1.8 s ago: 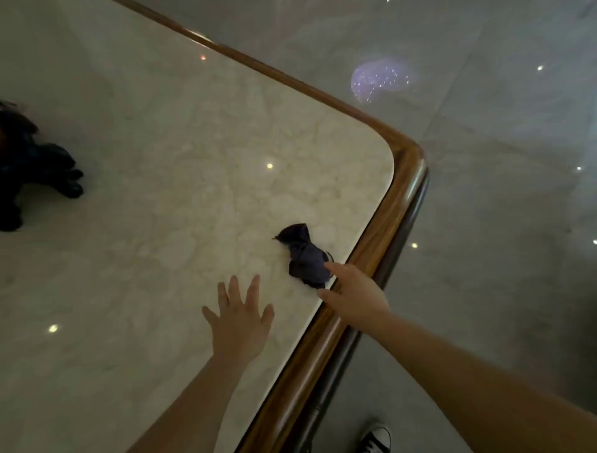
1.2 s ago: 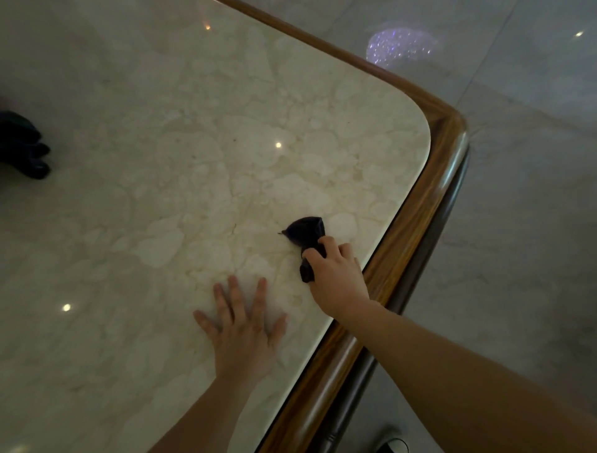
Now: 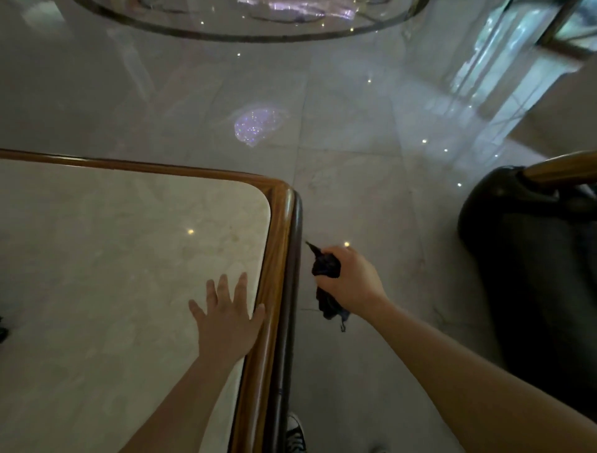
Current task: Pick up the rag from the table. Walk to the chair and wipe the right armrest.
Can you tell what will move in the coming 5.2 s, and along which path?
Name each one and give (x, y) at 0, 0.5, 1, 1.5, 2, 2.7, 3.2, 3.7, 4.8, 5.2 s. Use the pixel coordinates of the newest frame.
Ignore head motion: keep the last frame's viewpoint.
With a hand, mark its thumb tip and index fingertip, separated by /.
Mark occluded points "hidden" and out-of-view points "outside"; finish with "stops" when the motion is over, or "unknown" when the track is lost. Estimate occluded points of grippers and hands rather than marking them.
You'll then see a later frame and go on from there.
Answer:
dark navy rag: (329, 284) (502, 367) outside outside outside outside outside outside outside outside
left hand: (261, 302)/(240, 273) (369, 333)/(350, 285) outside outside outside outside outside outside outside outside
right hand: (318, 275)/(321, 254) (481, 347)/(485, 311) outside outside outside outside outside outside outside outside

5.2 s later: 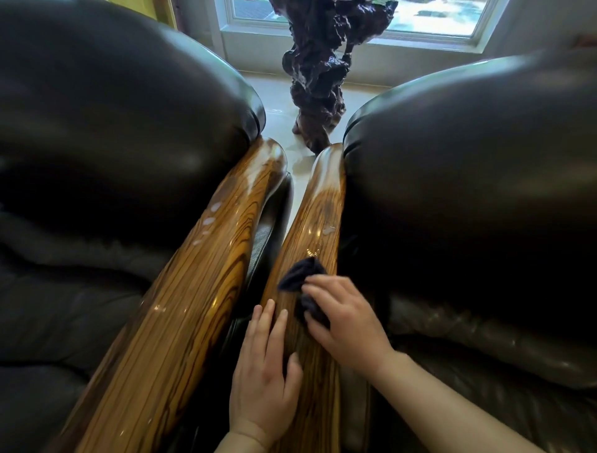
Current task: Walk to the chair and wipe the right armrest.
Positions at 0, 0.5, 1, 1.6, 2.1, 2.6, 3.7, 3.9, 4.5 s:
dark navy rag: (306, 286) (309, 265) (299, 257) (300, 245) (324, 242) (306, 211) (305, 221) (312, 210) (318, 218)
left hand: (294, 352)/(285, 309) (297, 311)/(286, 284) (293, 311)/(281, 275) (296, 312)/(284, 278) (307, 315)/(291, 280) (305, 315)/(292, 277) (301, 316)/(291, 279) stops
right hand: (306, 313)/(304, 283) (303, 283)/(307, 262) (287, 280)/(287, 243) (294, 263)/(297, 227) (324, 252)/(322, 232) (299, 217)/(303, 187) (287, 243)/(286, 223) (307, 229)/(303, 210) (317, 232)/(308, 216)

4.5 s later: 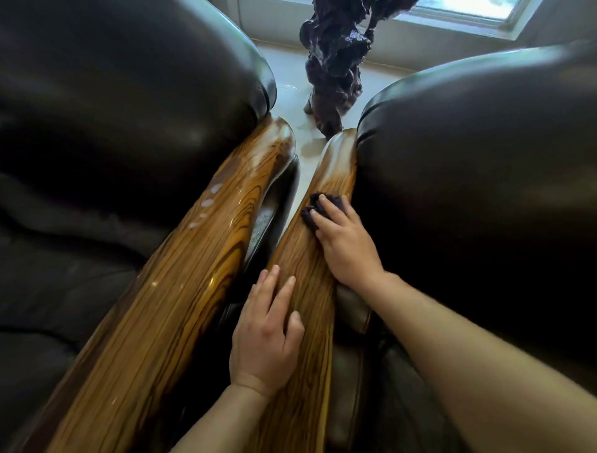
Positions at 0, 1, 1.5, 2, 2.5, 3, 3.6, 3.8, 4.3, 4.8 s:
dark navy rag: (323, 210) (306, 279) (288, 422) (245, 430) (286, 225) (283, 339) outside outside (292, 353) (238, 367)
left hand: (294, 310)/(292, 277) (270, 345)/(268, 300) (240, 402)/(251, 349) (180, 379)/(187, 330) (175, 381)/(184, 331) (177, 385)/(186, 331) (177, 380)/(185, 329) (176, 381)/(184, 329) stops
right hand: (320, 225)/(313, 206) (305, 301)/(295, 276) outside/(267, 446) outside (270, 236)/(268, 234) (276, 373)/(266, 346) outside outside (283, 371)/(293, 346) (228, 385)/(240, 367)

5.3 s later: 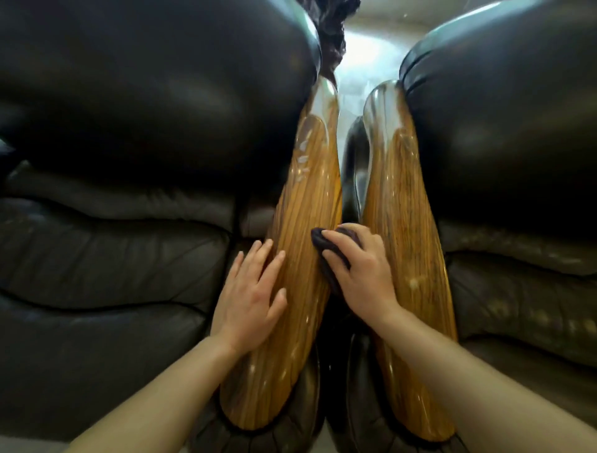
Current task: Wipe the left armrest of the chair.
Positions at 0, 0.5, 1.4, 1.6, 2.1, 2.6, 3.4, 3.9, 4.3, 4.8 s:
dark navy rag: (334, 248) (329, 212) (307, 189) (305, 191) (302, 190) (303, 149) (310, 170) (323, 129) (299, 175) (290, 166)
left hand: (283, 287)/(280, 249) (302, 232)/(295, 202) (298, 233)/(295, 208) (300, 235)/(295, 208) (312, 248)/(308, 214) (311, 245)/(310, 216) (304, 243)/(305, 214) stops
right hand: (327, 253)/(327, 231) (325, 224)/(322, 202) (315, 193)/(309, 179) (310, 197)/(302, 183) (306, 198)/(297, 185) (303, 156)/(296, 134) (318, 171)/(303, 154) (318, 115)/(320, 97) (303, 187)/(291, 174) (291, 177)/(280, 169)

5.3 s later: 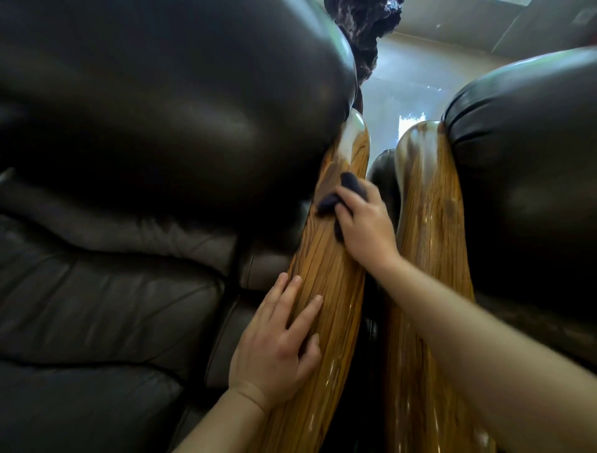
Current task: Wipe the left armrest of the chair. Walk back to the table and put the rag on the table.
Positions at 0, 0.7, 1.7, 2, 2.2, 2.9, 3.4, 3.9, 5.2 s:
dark navy rag: (341, 201) (272, 364) (282, 380) (274, 427) (271, 408) outside outside outside hidden
left hand: (315, 334)/(317, 297) outside/(252, 391) outside/(204, 451) outside outside outside outside outside unknown
right hand: (338, 202)/(337, 184) (267, 399)/(252, 367) (285, 409)/(273, 368) outside/(261, 425) (279, 438)/(262, 397) outside outside outside unknown

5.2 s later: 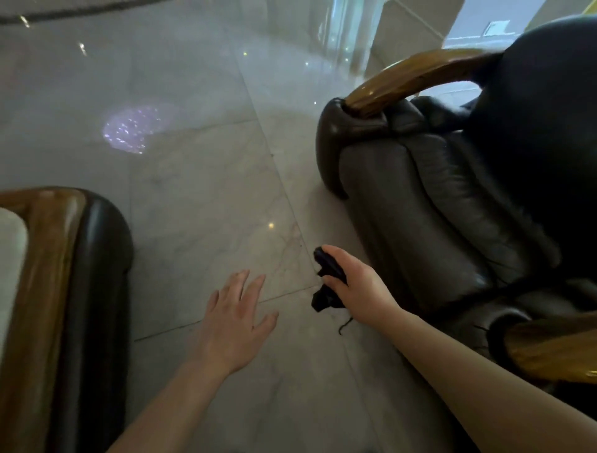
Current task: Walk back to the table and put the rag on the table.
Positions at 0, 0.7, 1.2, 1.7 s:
dark navy rag: (328, 280) (109, 294) outside outside
left hand: (273, 308)/(259, 276) (44, 346)/(37, 319) outside outside
right hand: (325, 275)/(322, 245) (105, 289)/(90, 265) outside outside

